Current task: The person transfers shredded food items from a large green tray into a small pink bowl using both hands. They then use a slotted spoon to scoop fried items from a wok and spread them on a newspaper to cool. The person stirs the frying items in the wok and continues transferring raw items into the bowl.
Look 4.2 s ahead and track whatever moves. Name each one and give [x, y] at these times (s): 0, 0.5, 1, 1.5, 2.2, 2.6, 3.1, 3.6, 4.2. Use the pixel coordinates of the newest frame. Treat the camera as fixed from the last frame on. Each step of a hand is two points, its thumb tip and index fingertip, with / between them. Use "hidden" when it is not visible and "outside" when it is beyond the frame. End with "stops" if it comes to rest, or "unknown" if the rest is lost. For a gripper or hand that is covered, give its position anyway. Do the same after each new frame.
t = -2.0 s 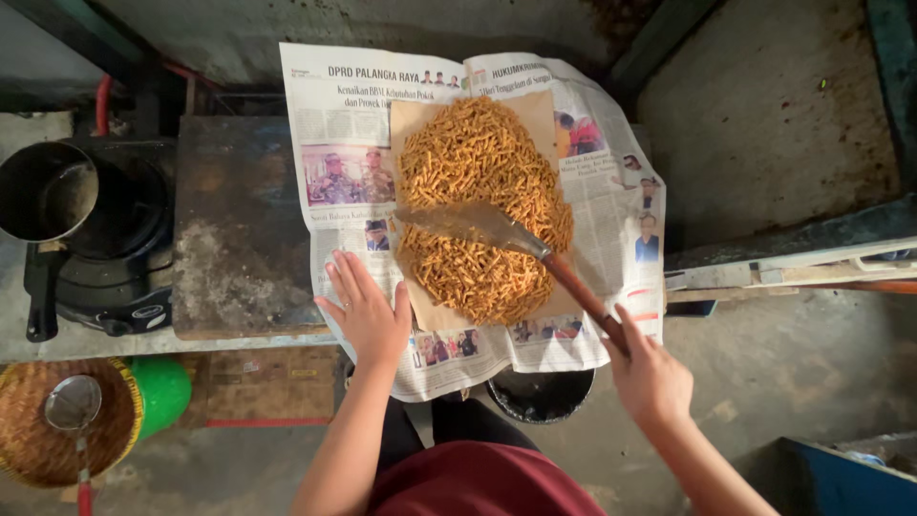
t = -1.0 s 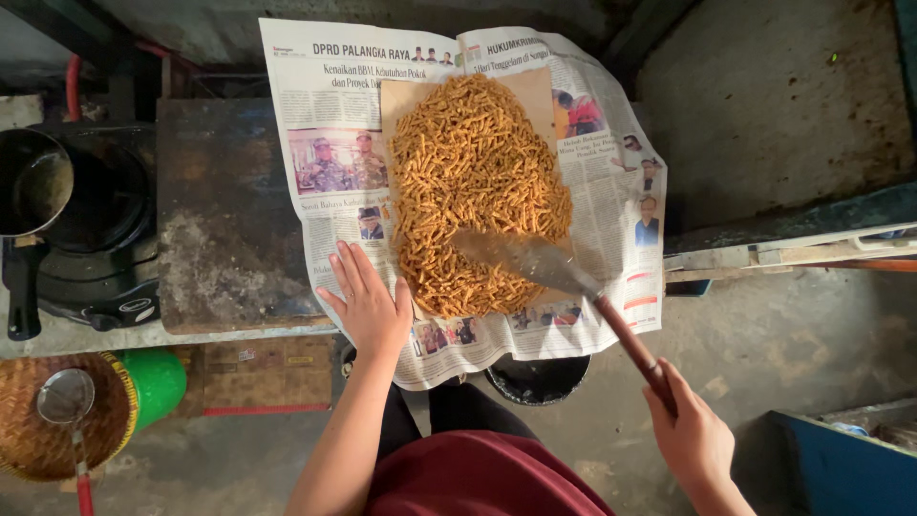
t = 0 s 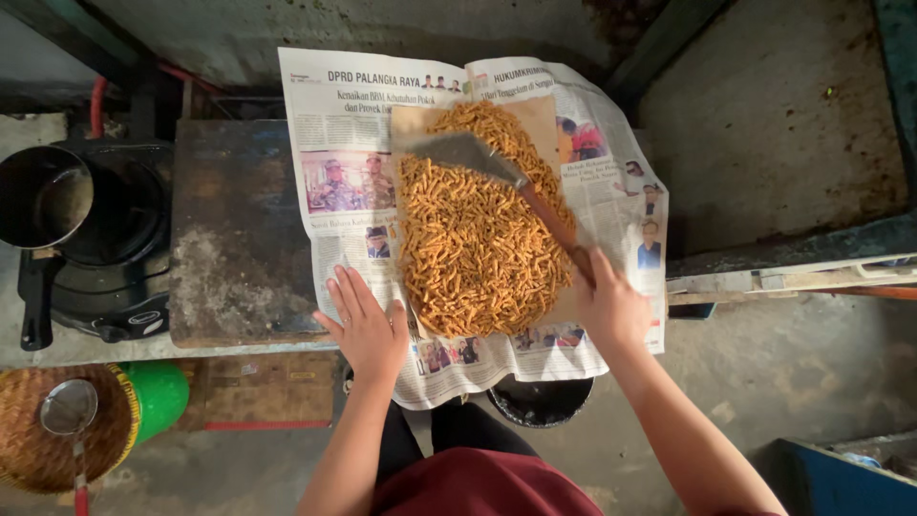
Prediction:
large slotted metal skimmer with wooden handle: [487, 161] [525, 119] [534, 92] [529, 111] [537, 172] [485, 177] [508, 217] [497, 232] [601, 162]
left hand: [395, 303]/[348, 272] [397, 308]/[351, 277] [397, 311]/[350, 280] [400, 313]/[362, 280] [412, 317]/[381, 282] stops
right hand: [577, 278]/[593, 250] [617, 231]/[635, 208] [620, 201]/[639, 178] [628, 211]/[644, 188] [643, 292]/[662, 264] [604, 277]/[620, 249] [642, 331]/[661, 301] [621, 340]/[637, 317] [634, 339]/[655, 315]

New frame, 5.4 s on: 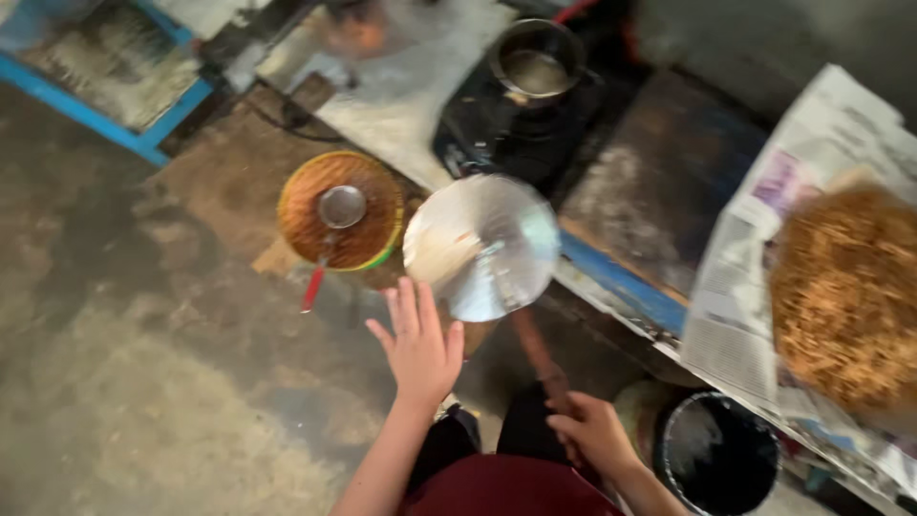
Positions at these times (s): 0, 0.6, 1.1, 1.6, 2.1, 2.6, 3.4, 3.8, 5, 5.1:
large slotted metal skimmer with wooden handle: [494, 265] [369, 263] [378, 241] [383, 260] [369, 236] [357, 228] [348, 221] stops
small mesh strainer with red handle: [335, 222] [335, 222] [328, 207] [321, 200] [305, 192] [310, 191] [293, 79] outside outside outside
left hand: [457, 323]/[420, 284] [322, 325]/[287, 304] [334, 288]/[317, 288] [342, 277]/[332, 287] [318, 281]/[311, 294] [316, 294]/[307, 305] [164, 187]/[171, 187] outside outside outside
right hand: [552, 419]/[549, 409] [398, 325]/[404, 315] [388, 277]/[390, 278] [396, 296]/[400, 294] [382, 280]/[385, 271] [351, 269]/[345, 257] [290, 223]/[299, 229] outside outside outside

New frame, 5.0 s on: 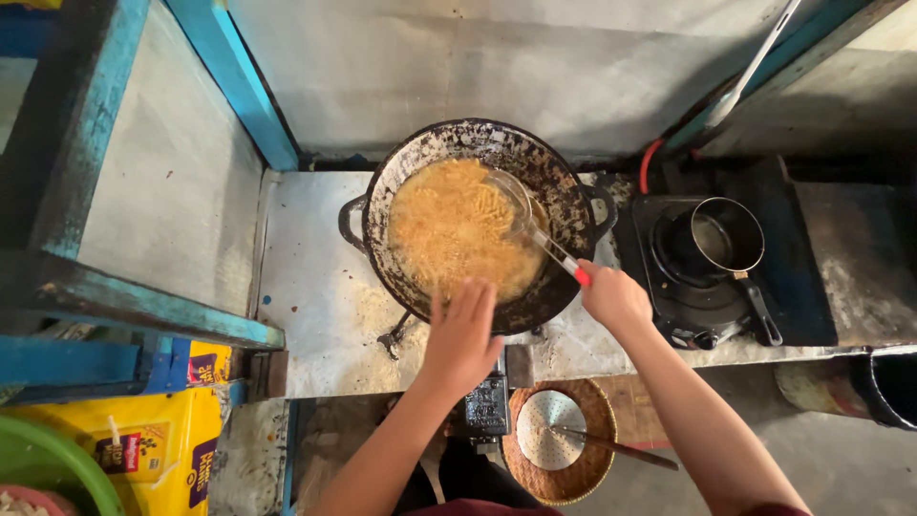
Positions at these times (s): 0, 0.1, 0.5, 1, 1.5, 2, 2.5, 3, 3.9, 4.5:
small mesh strainer with red handle: [521, 219] [517, 210] [497, 245] [538, 203] [480, 215] [536, 244] [520, 261] [492, 216] [534, 243] [505, 209]
left hand: [500, 340]/[492, 286] [520, 333]/[514, 275] [553, 366]/[563, 304] [549, 365]/[556, 302] [539, 368]/[545, 307] [556, 378]/[566, 316] [557, 377]/[565, 314] [542, 370]/[547, 307] [541, 374]/[547, 312] [527, 367]/[527, 307]
right hand: [588, 283]/[579, 259] [610, 296]/[590, 258] [594, 318]/[575, 275] [614, 285]/[602, 244] [562, 257]/[547, 233] [628, 295]/[608, 269] [631, 318]/[606, 288] [594, 273]/[574, 247] [615, 309]/[601, 277] [575, 248]/[568, 236]

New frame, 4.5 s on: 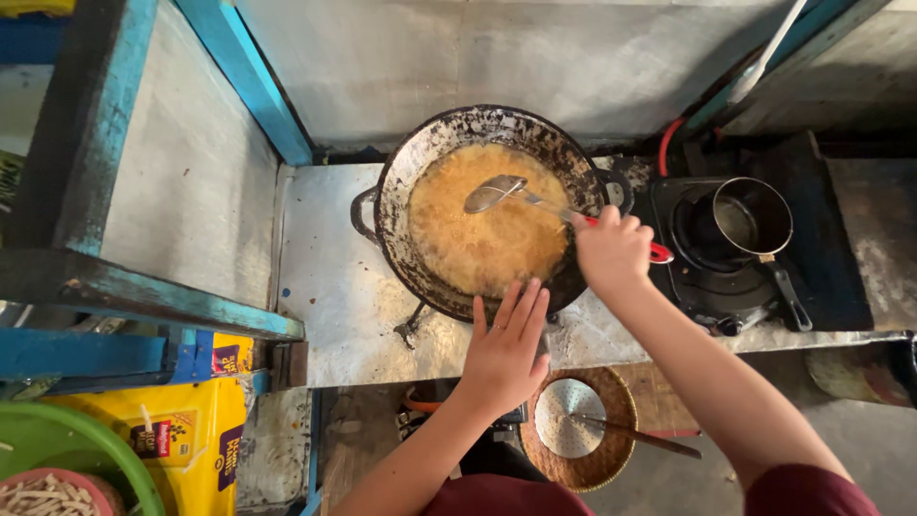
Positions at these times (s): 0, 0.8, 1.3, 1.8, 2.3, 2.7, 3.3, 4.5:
small mesh strainer with red handle: [516, 195] [494, 211] [504, 214] [570, 230] [591, 206] [535, 192] [645, 219] [624, 415]
left hand: [544, 356]/[541, 295] [542, 360]/[541, 299] [548, 363]/[552, 303] [549, 362]/[553, 303] [556, 360]/[562, 301] [557, 336]/[588, 283] [547, 320]/[583, 282] [567, 429]/[568, 411]
right hand: [590, 233]/[583, 220] [597, 249]/[574, 226] [616, 248]/[592, 233] [684, 275]/[656, 257] [678, 274]/[654, 245] [574, 284]/[571, 252] [641, 352]/[636, 319] [585, 452]/[591, 460]

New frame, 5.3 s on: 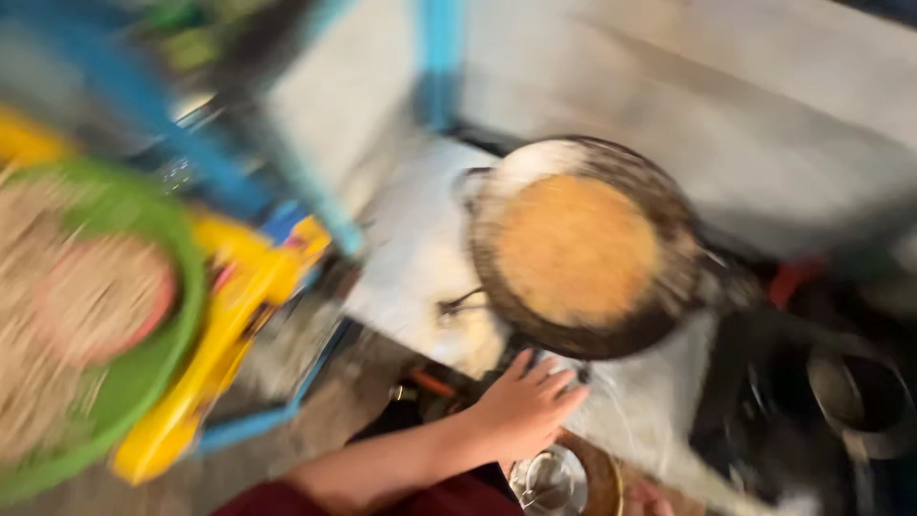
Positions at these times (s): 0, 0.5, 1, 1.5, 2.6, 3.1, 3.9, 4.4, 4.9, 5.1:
left hand: [555, 431]/[584, 387] [335, 332]/[320, 292] [153, 350]/[130, 323] [103, 318]/[95, 309] [144, 265]/[148, 258] [142, 272]/[111, 251] [134, 304]/[136, 296] [167, 343]/[158, 341] [123, 377]/[115, 375] [120, 378]/[109, 381]
right hand: [630, 464]/[640, 458] [417, 356]/[410, 322] [186, 338]/[174, 317] [133, 296]/[138, 290] [171, 250]/[173, 242] [149, 272]/[130, 233] [125, 262]/[111, 224] [97, 282]/[80, 255] [96, 273]/[88, 258] [97, 272]/[91, 258]

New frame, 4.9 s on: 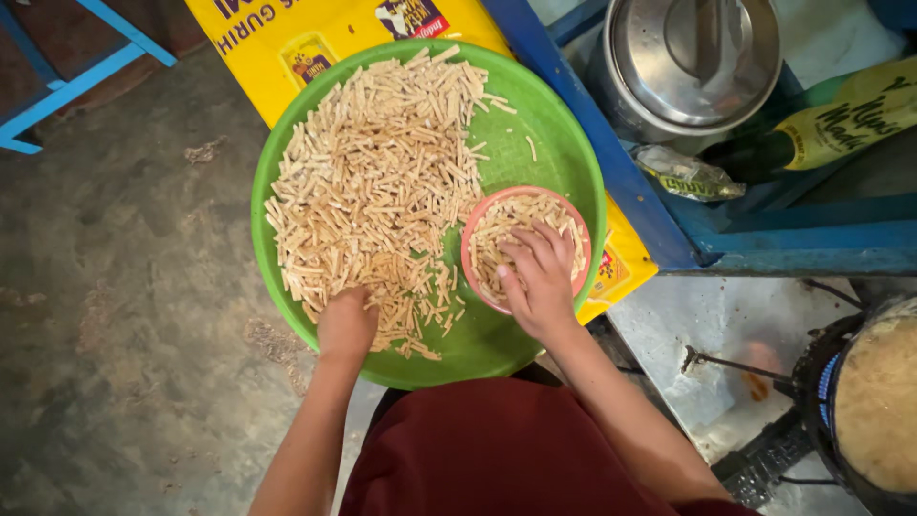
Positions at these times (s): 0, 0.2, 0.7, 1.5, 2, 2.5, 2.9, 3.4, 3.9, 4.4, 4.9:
pale raw dough stick piece: hidden hidden hidden hidden [451, 280] [489, 280] hidden hidden hidden hidden hidden
left hand: [377, 306]/[368, 295] [376, 306]/[362, 300] [474, 277]/[463, 248] [376, 297]/[365, 294] [451, 292]/[449, 271] [485, 287]/[484, 276] [521, 252]/[515, 245] [521, 257]/[524, 236] [499, 264]/[503, 234] [462, 299]/[459, 290] [455, 311]/[453, 308]
right hand: [501, 270]/[502, 249] [505, 273]/[507, 253] [474, 282]/[470, 262] [548, 251]/[554, 237] [465, 291]/[464, 270] [497, 281]/[495, 277] [553, 248]/[557, 243] [545, 262]/[544, 251] [545, 262]/[545, 246] [517, 286]/[514, 278] [518, 283]/[517, 276]

